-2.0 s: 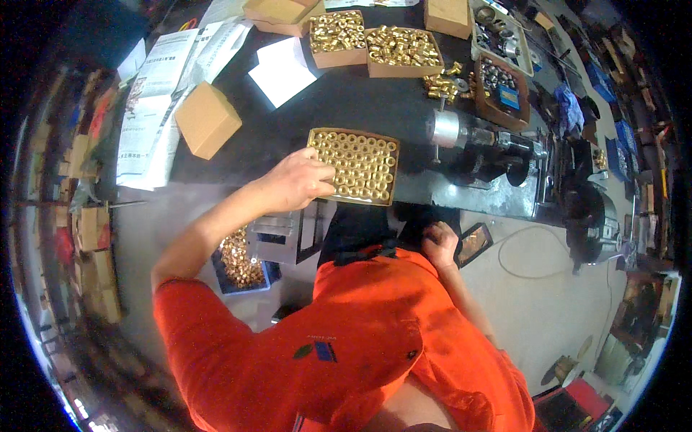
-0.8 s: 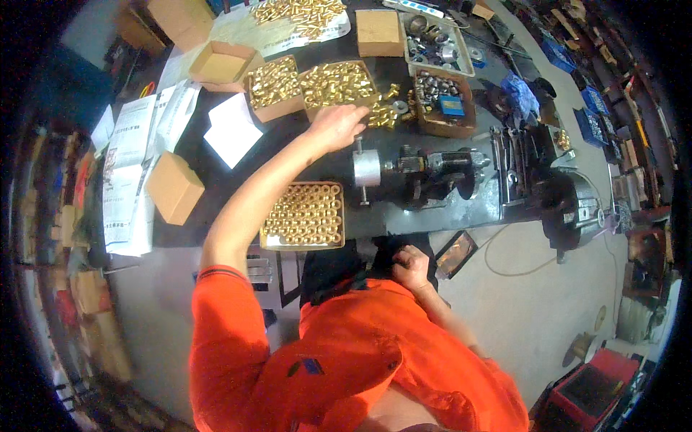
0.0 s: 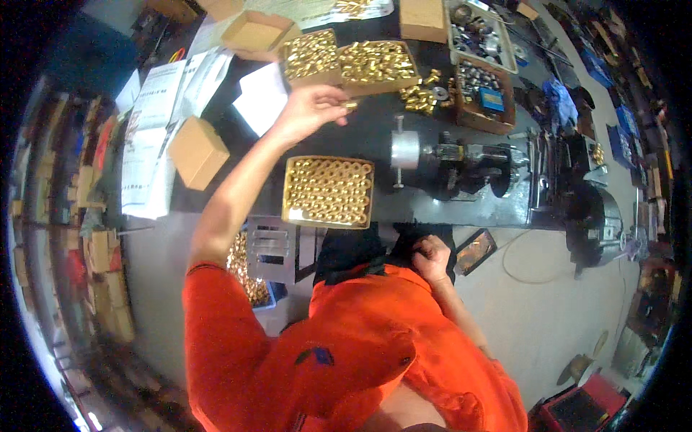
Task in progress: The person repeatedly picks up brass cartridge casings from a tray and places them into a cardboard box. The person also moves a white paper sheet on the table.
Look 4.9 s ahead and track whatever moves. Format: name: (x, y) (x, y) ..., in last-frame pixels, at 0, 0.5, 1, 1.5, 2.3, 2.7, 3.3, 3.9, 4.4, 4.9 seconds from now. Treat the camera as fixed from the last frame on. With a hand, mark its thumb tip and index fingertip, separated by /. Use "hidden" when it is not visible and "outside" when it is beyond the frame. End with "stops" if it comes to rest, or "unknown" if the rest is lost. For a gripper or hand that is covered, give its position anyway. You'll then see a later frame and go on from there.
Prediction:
small brass casing: (349, 105) (280, 174) (298, 203) (306, 203) hidden hidden hidden hidden hidden hidden
small brass casing: hidden hidden hidden hidden hidden (420, 98) (307, 157) (297, 212) stops
left hand: (344, 110)/(346, 101) (272, 179)/(272, 170) (288, 219)/(294, 215) (296, 218)/(299, 215) (381, 128)/(385, 120) (407, 111)/(407, 107) (300, 162)/(301, 153) (293, 216)/(292, 213) (297, 215)/(297, 215) (299, 216)/(296, 213)

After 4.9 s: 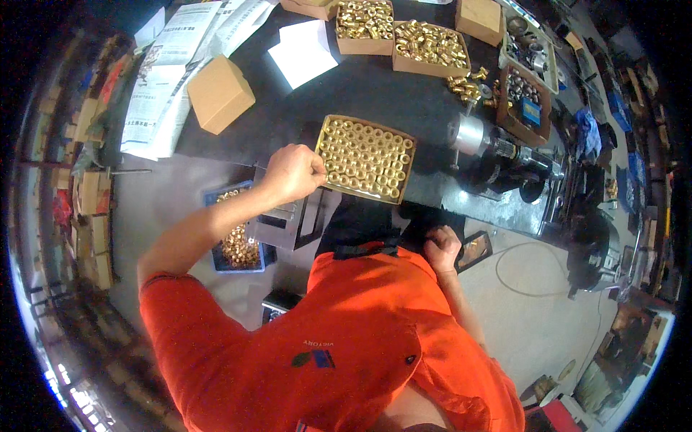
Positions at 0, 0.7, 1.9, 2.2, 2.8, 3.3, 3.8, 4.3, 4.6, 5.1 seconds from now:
left hand: (322, 179)/(318, 175) (314, 204)/(321, 178) (323, 181)/(310, 175) (320, 180)/(310, 175) (319, 180)/(314, 178) (320, 176)/(316, 175) (294, 120)/(298, 116) (298, 87)/(305, 72) (297, 86)/(303, 79) (307, 81)/(307, 80)

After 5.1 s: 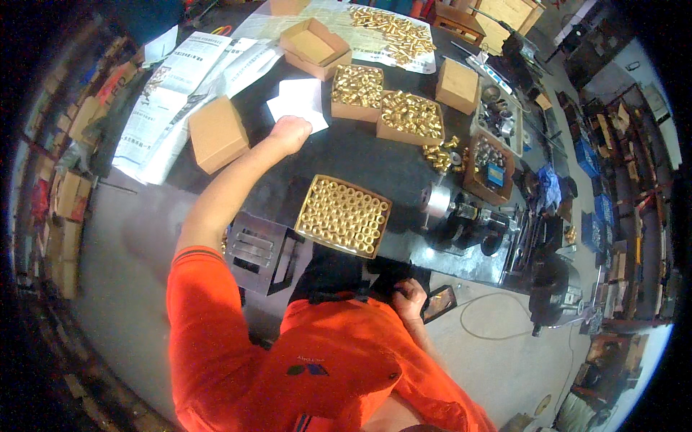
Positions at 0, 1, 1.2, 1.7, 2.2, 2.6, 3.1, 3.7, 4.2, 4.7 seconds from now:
white paper sheet: (297, 111) (298, 117) (297, 114) (266, 103) (303, 211) (322, 253) (324, 277) (335, 241) (345, 218) (345, 199)
left hand: (297, 137)/(297, 136) (303, 138)/(304, 135) (300, 135)/(309, 125) (249, 100)/(246, 75) (274, 193)/(274, 170) (295, 239)/(298, 226) (289, 260)/(292, 242) (294, 221)/(296, 202) (310, 196)/(317, 186) (307, 176)/(313, 167)
right hand: (396, 292)/(397, 287) (398, 293)/(398, 288) (398, 292)/(397, 287) (399, 298)/(395, 289) (381, 308)/(361, 283) (367, 308)/(344, 283) (373, 310)/(355, 293) (384, 286)/(364, 265) (383, 260)/(372, 239) (398, 246)/(373, 222)

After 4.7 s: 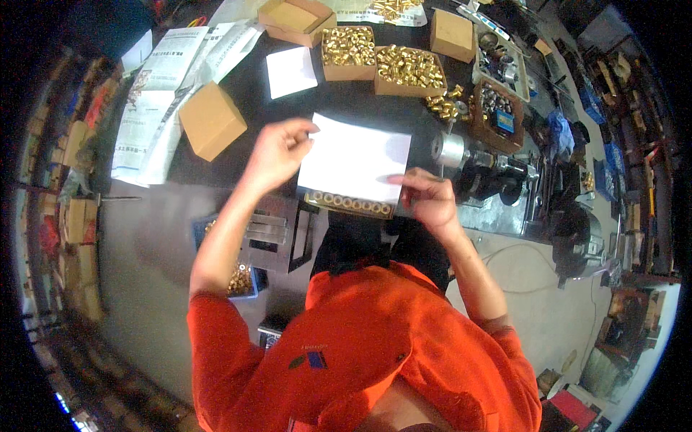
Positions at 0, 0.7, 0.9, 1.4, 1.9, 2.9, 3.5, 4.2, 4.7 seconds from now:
white paper sheet: (354, 161) (356, 178) stops
bunch of loose brass casings: (443, 105) (443, 105) (443, 105) (443, 105) (443, 105) (443, 105) (460, 104) (447, 112) (443, 124)
round steel washer: (461, 107) (461, 107) (461, 107) (461, 107) (461, 107) (461, 107) (461, 107) (455, 108) (457, 128)
left hand: (310, 143)/(315, 133) (318, 161)/(322, 152) (318, 163)/(321, 157) (319, 165)/(322, 160) (318, 167)/(320, 161) (353, 102)/(353, 96) (450, 120)/(459, 108) (452, 121)/(446, 94) (450, 139)/(443, 120)
right hand: (415, 204)/(386, 181) (398, 221)/(390, 196) (392, 219)/(387, 194) (398, 228)/(395, 182) (393, 229)/(383, 181) (380, 238)/(361, 198) (373, 243)/(359, 200) (369, 243)/(356, 201) (367, 242)/(357, 200)

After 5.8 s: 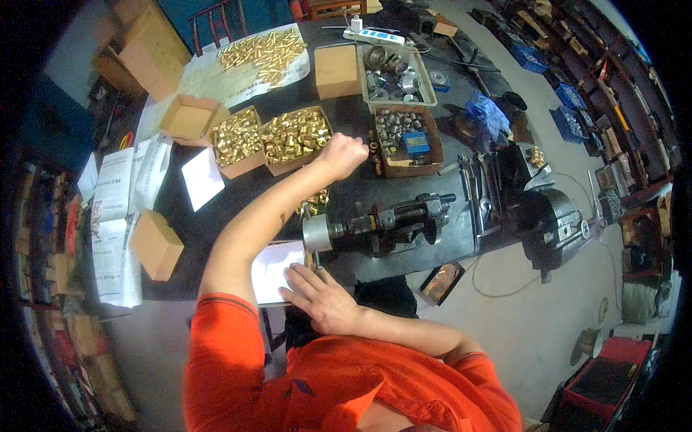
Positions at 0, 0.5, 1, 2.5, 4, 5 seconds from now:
left hand: (352, 158)/(352, 154) (347, 151)/(348, 151) (373, 145)/(366, 126) (357, 182)/(356, 179) (305, 244)/(304, 236) (303, 243)/(304, 234)
right hand: (313, 318)/(283, 288) (313, 319)/(282, 288) (313, 319)/(282, 289) (316, 316)/(284, 288) (320, 321)/(298, 291) (318, 321)/(296, 292)

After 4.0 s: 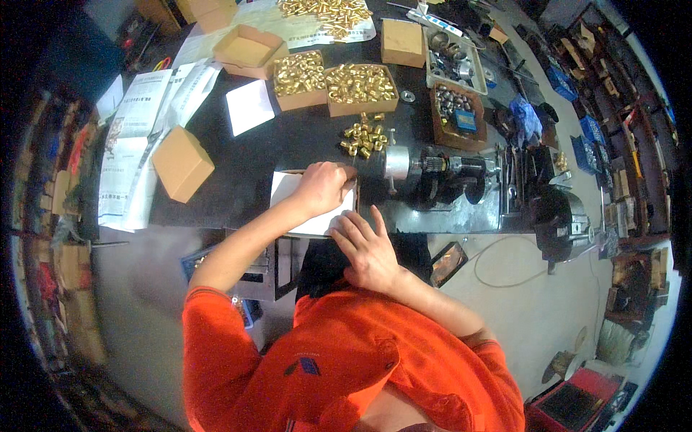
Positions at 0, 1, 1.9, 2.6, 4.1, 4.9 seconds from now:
small brass casing: hidden hidden (335, 140) (343, 179) stops
left hand: (350, 185)/(350, 178) (350, 183)/(351, 176) (332, 146)/(332, 137) (342, 183)/(344, 175) (326, 185)/(326, 180) (345, 135)/(342, 125)
right hand: (348, 267)/(335, 230) (347, 266)/(332, 231) (379, 273)/(374, 240) (379, 277)/(371, 250) stops

